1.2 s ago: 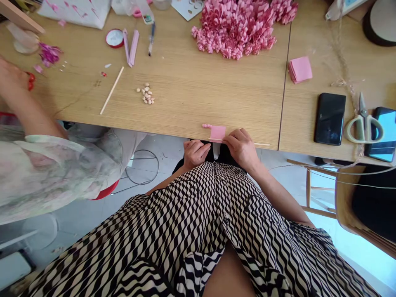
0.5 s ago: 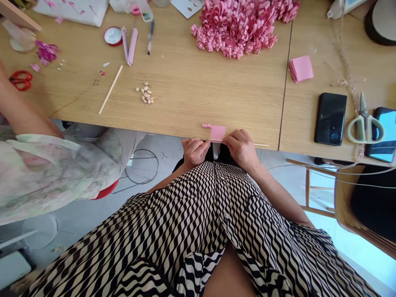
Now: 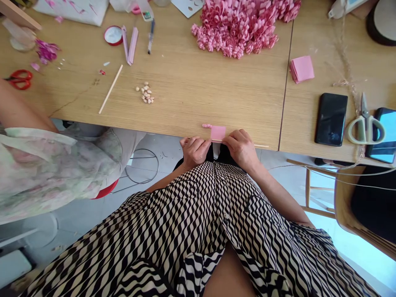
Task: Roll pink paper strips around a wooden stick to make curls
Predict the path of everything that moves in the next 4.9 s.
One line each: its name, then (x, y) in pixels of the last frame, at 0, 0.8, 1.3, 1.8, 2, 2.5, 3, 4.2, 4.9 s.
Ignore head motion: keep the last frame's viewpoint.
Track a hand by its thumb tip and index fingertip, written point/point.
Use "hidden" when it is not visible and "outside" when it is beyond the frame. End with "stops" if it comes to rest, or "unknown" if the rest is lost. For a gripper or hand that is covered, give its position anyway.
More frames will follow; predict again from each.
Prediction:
thin wooden stick: (230, 143) (231, 139) (231, 139) (231, 138) (230, 138) (230, 136) (230, 136) stops
left hand: (209, 142)/(212, 141) (216, 143)/(214, 135) (217, 140)/(215, 130) (211, 140)/(212, 135) (211, 140)/(213, 135) (216, 138)/(215, 129) (211, 138)/(213, 131) (216, 137)/(216, 129) (218, 138)/(215, 127)
right hand: (224, 140)/(224, 144) (225, 137)/(222, 138) (224, 136)/(220, 139) (224, 136)/(221, 139) (224, 136)/(220, 138) (224, 135)/(221, 136) (225, 134)/(222, 136) (225, 132)/(223, 134) (227, 128)/(224, 131)

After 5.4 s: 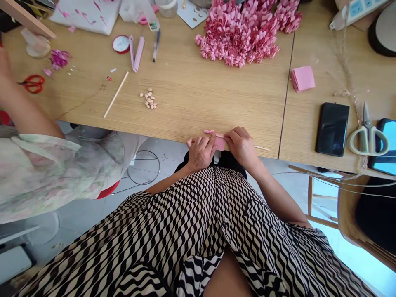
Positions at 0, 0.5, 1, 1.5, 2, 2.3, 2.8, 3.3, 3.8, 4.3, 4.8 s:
thin wooden stick: (231, 139) (231, 139) (231, 139) (234, 138) (236, 138) (236, 139) (232, 142) (231, 146) stops
left hand: (218, 143)/(216, 132) (215, 139)/(216, 131) (215, 133)/(214, 131) (215, 134)/(214, 133) (214, 132)/(213, 132) (213, 133)/(212, 131) (208, 142)/(208, 141) (210, 150)/(212, 149) (211, 149)/(213, 147) stops
right hand: (226, 136)/(223, 138) (225, 137)/(223, 138) (226, 136)/(224, 139) (228, 136)/(227, 138) (231, 136)/(229, 138) (230, 136)/(228, 138) (226, 140)/(225, 142) (225, 144)/(223, 147) stops

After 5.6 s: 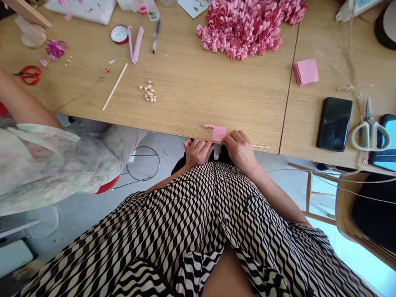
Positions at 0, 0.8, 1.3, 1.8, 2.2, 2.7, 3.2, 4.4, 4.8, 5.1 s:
left hand: (213, 146)/(213, 140) (220, 144)/(215, 132) (212, 143)/(214, 135) (219, 140)/(215, 128) (214, 142)/(215, 133) (217, 142)/(216, 129) stops
right hand: (224, 141)/(223, 143) (224, 139)/(221, 140) (223, 138)/(221, 140) (224, 136)/(222, 137) (224, 135)/(223, 138) (227, 133)/(223, 134) stops

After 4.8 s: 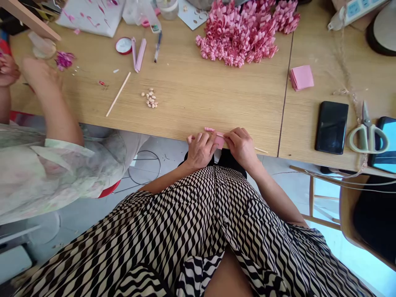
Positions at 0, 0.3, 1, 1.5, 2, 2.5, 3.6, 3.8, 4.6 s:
left hand: (218, 144)/(216, 132) (219, 144)/(216, 132) (212, 136)/(215, 130) (216, 134)/(216, 134) (216, 134)/(216, 134) (215, 134)/(216, 128) (214, 131)/(213, 130) stops
right hand: (226, 136)/(222, 138) (225, 137)/(222, 138) (225, 137)/(223, 139) (226, 136)/(224, 139) (229, 136)/(225, 139) (233, 139)/(230, 141) (231, 138)/(228, 139) stops

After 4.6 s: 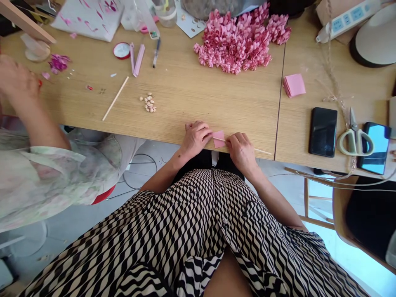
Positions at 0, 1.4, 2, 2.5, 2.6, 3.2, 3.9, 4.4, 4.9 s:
thin wooden stick: (234, 144) (231, 145) (230, 151) (230, 152) (230, 151) (230, 152) (230, 151) (229, 148) (229, 148)
left hand: (214, 134)/(212, 135) (211, 153)/(211, 152) (211, 154)/(211, 152) (210, 154)/(212, 150) (210, 154)/(213, 150) (210, 152)/(213, 149) (211, 152)/(213, 146) (213, 151)/(212, 142) (206, 148)/(207, 143)
right hand: (228, 141)/(226, 143) (227, 144)/(222, 143) (226, 150)/(218, 146) (226, 151)/(217, 149) (226, 151)/(217, 149) (226, 151)/(217, 149) (226, 151)/(218, 149) (222, 148)/(218, 147) (223, 147)/(218, 148)

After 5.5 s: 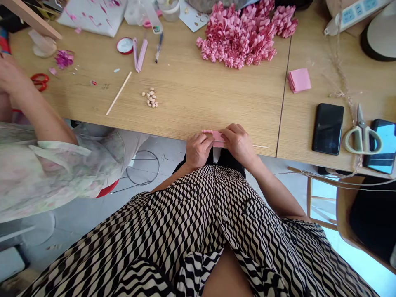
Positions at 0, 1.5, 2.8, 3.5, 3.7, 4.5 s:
right hand: (223, 134)/(218, 133) (218, 129)/(220, 132) stops

